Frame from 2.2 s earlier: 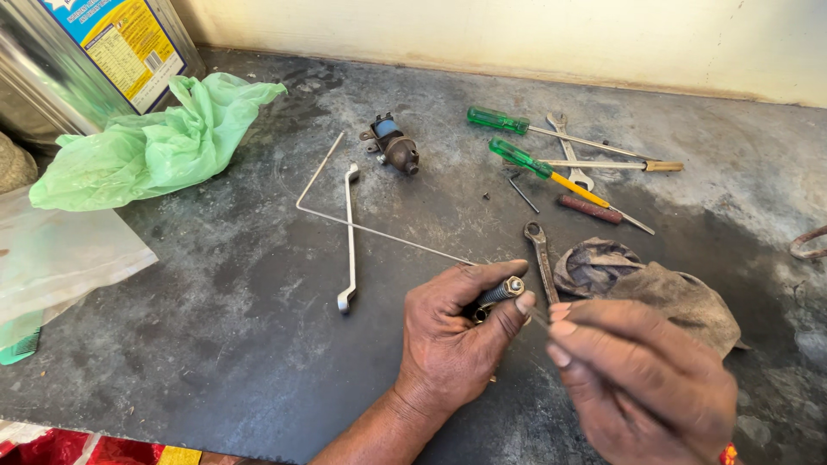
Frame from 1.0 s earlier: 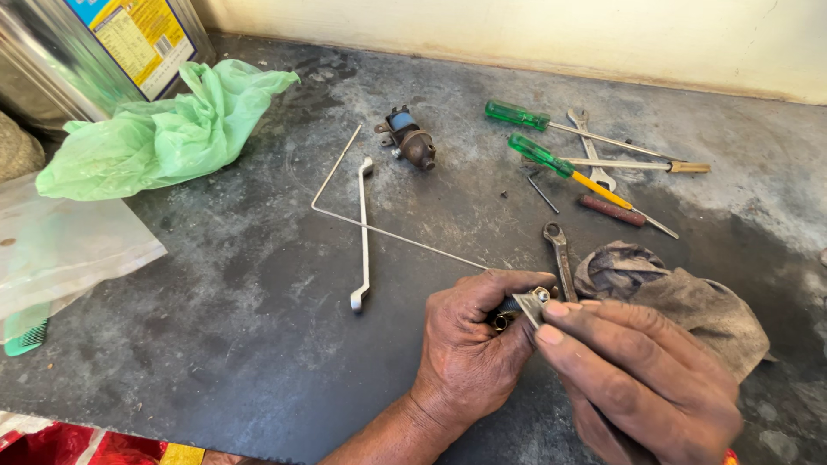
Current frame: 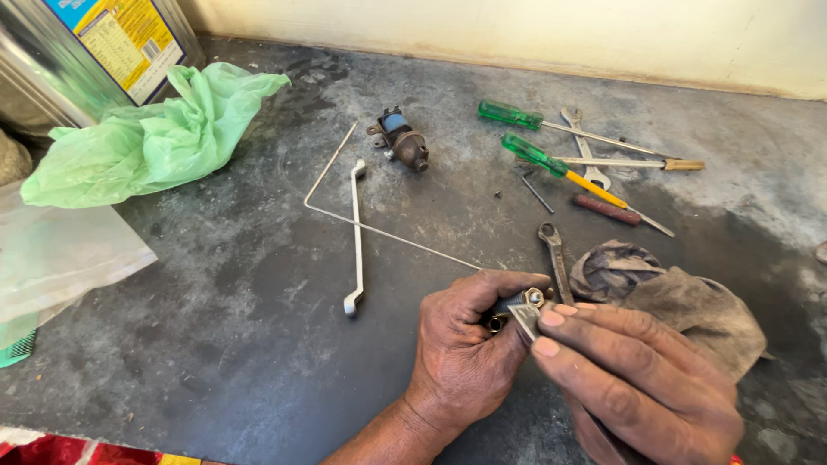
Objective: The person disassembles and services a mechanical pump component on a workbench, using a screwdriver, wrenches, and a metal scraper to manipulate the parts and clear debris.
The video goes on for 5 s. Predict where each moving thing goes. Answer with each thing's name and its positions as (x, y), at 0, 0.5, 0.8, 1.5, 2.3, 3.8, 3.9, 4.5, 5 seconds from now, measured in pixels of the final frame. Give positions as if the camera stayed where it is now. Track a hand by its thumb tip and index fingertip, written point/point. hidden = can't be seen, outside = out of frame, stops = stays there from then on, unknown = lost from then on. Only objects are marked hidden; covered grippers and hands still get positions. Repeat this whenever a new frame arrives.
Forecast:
spring-loaded pump part with long bent wire: (501, 311) (506, 309) (516, 306) (520, 307) (535, 305) (544, 310) (545, 310) (549, 315) (552, 318)
flat metal scraper blade: (527, 320) (531, 305) (693, 353) (704, 361) (712, 296) (728, 274) (729, 274) (726, 278) (724, 283)
left hand: (552, 311)/(543, 281) (551, 317)/(541, 283) (559, 315)/(552, 284) (568, 315)/(560, 283) (568, 311)/(564, 276) (577, 324)/(563, 305) (578, 324)/(562, 310) (572, 331)/(565, 283) (572, 335)/(565, 287)
right hand: (549, 363)/(548, 337) (550, 342)/(569, 321) (605, 328)/(622, 303) (593, 317)/(596, 294) (580, 285)/(579, 269) (599, 289)/(592, 269) (602, 288)/(593, 268) (624, 287)/(613, 266) (613, 288)/(605, 266)

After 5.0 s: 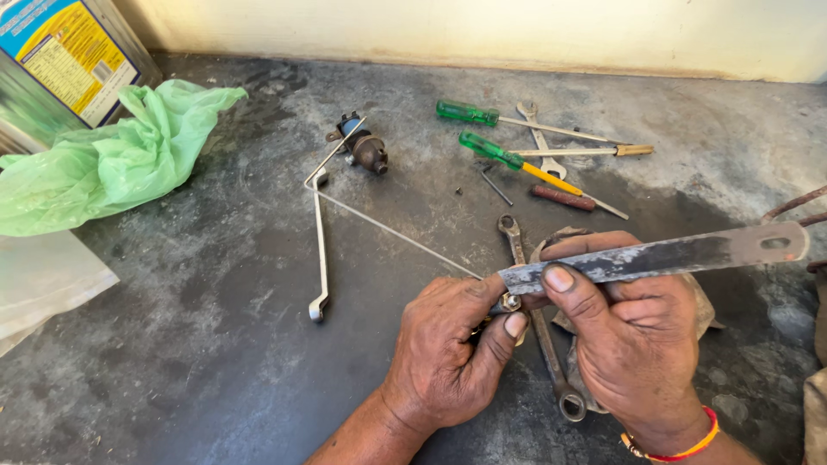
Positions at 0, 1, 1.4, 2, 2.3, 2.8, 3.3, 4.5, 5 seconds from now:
spring-loaded pump part with long bent wire: (505, 306) (507, 312) (507, 315) (505, 314) (503, 327) (489, 330) (477, 303) stops
flat metal scraper blade: (655, 260) (618, 247) (612, 246) (638, 230) (667, 210) (630, 207) (623, 196) (588, 187) (609, 199)
left hand: (523, 321)/(516, 275) (528, 323)/(531, 282) (528, 328)/(531, 292) (534, 327)/(525, 290) (559, 373)/(533, 266) (510, 368)/(525, 270) (507, 316)/(500, 273) (487, 311)/(494, 285) (492, 314)/(496, 285)
right hand: (560, 273)/(552, 253) (559, 268)/(545, 250) (553, 269)/(544, 252) (522, 293)/(516, 272) (559, 281)/(559, 258) (547, 303)/(543, 260) (535, 276)/(528, 254) (509, 283)/(513, 264) (517, 280)/(517, 259)

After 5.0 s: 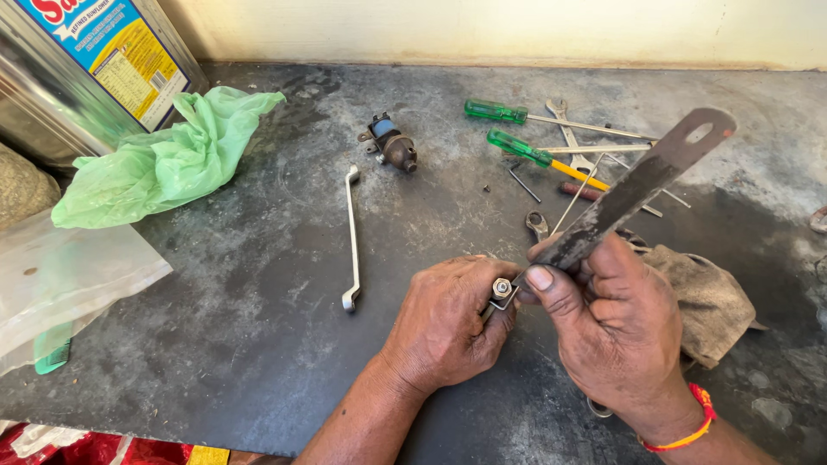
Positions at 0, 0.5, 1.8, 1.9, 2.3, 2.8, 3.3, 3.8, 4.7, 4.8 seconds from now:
flat metal scraper blade: (629, 194) (611, 209) (624, 210) (605, 207) (619, 203) (622, 198) (652, 199) (644, 240) (617, 182) (618, 183)
left hand: (513, 305)/(517, 277) (517, 304)/(515, 279) (517, 312)/(509, 291) (515, 313)/(507, 292) (515, 315)/(506, 300) (509, 322)/(506, 304) (510, 318)/(522, 283) (515, 308)/(513, 279) (518, 303)/(513, 282) (517, 302)/(510, 287)
right hand: (537, 272)/(538, 252) (519, 277)/(531, 260) (522, 280)/(524, 261) (514, 285)/(521, 264) (519, 279)/(518, 263) (518, 280)/(515, 267) (532, 264)/(532, 245) (526, 289)/(530, 271) (537, 274)/(538, 253) (533, 269)/(535, 253)

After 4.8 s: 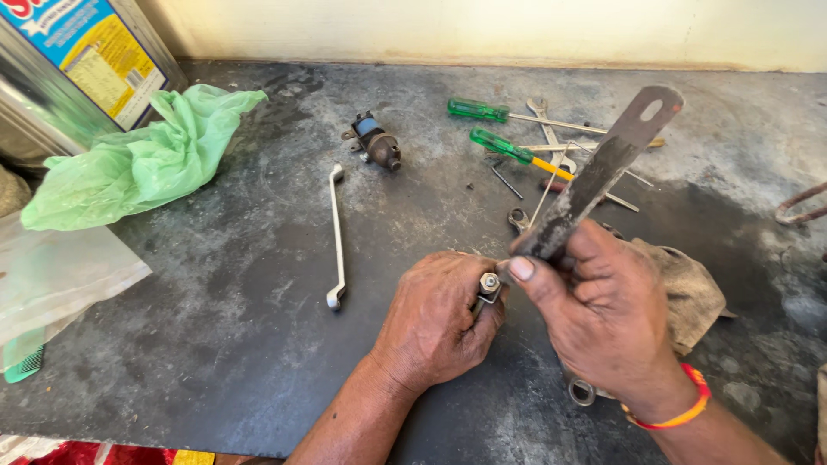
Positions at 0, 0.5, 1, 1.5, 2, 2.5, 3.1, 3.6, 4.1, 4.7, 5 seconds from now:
flat metal scraper blade: (597, 178) (599, 185) (601, 186) (600, 194) (604, 201) (595, 198) (567, 189) (537, 168) (528, 185) (560, 172) (579, 191)
left hand: (502, 295)/(494, 281) (505, 296)/(501, 276) (500, 298)/(495, 284) (494, 306)/(495, 285) (497, 306)/(492, 282) (495, 302)/(498, 276) (491, 308)/(486, 289) (496, 309)/(485, 289) (495, 310)/(482, 293) (495, 311)/(489, 286) (495, 304)/(495, 278)
right hand: (517, 263)/(519, 246) (514, 268)/(516, 256) (513, 258)/(515, 247) (514, 265)/(522, 248) (516, 264)/(525, 250) (510, 263)/(519, 249) (498, 267)/(506, 251) (496, 263)/(494, 252) (493, 267)/(496, 253) (506, 265)/(509, 257) (513, 281)/(516, 276)

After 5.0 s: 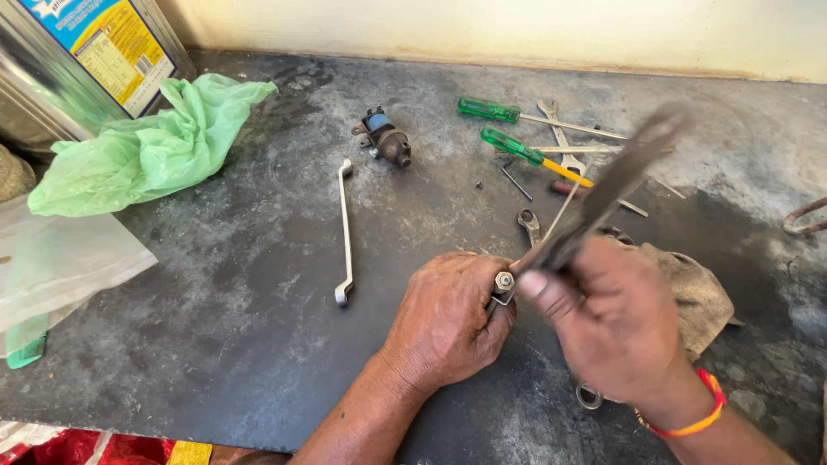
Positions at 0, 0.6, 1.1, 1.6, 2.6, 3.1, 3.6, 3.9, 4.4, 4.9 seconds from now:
spring-loaded pump part with long bent wire: (501, 287) (505, 284) (512, 274) (508, 274) (498, 266) (502, 268) (506, 271) (505, 269) stops
flat metal scraper blade: (605, 191) (627, 195) (644, 201) (635, 205) (605, 190) stops
dark ring spanner: (531, 227) (531, 227) (531, 227) (531, 227) (550, 293) (623, 238) (583, 193) (568, 219) (539, 241) (529, 238)
left hand: (508, 304)/(509, 278) (511, 306)/(513, 237) (533, 307)/(510, 227) (515, 303)/(502, 215) (536, 299)/(519, 227) (537, 308)/(513, 251) (515, 294)/(507, 259) (513, 291)/(503, 256) (505, 295)/(502, 250) (510, 294)/(507, 245)
right hand: (527, 282)/(530, 276) (543, 264)/(557, 207) (549, 258)/(558, 221) (545, 256)/(563, 220) (535, 293)/(559, 272) (634, 194)/(594, 226) (525, 236)/(550, 217) (543, 244)/(558, 232) (523, 243)/(533, 238) (512, 246)/(522, 229)

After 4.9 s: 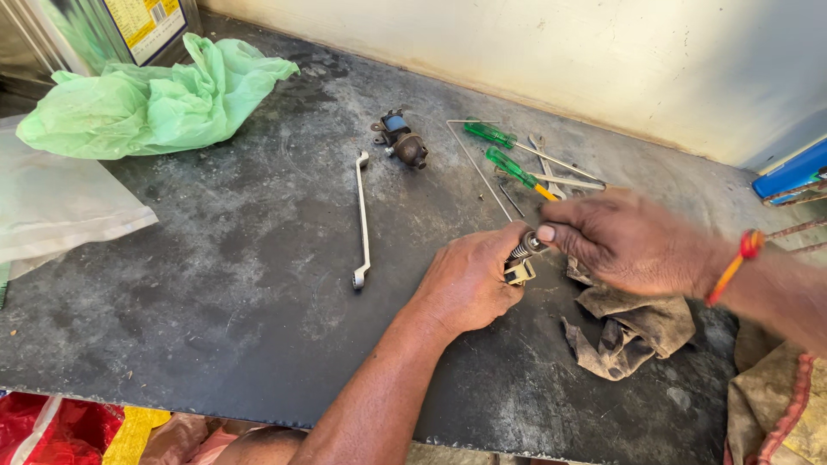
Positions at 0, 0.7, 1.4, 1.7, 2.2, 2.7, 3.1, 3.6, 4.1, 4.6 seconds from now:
dark ring spanner: (543, 239) (581, 139) (582, 118) (586, 275) (579, 128) (548, 237) (600, 144) (635, 156) (590, 283) (594, 144)
right hand: (535, 242)/(536, 231) (551, 249)/(547, 234) (556, 250)/(556, 236) (552, 245)/(548, 243) (560, 253)/(553, 240) (556, 235)/(553, 228) (556, 253)/(550, 239) (561, 257)/(559, 244) (557, 240)/(551, 270) (558, 242)/(548, 238)

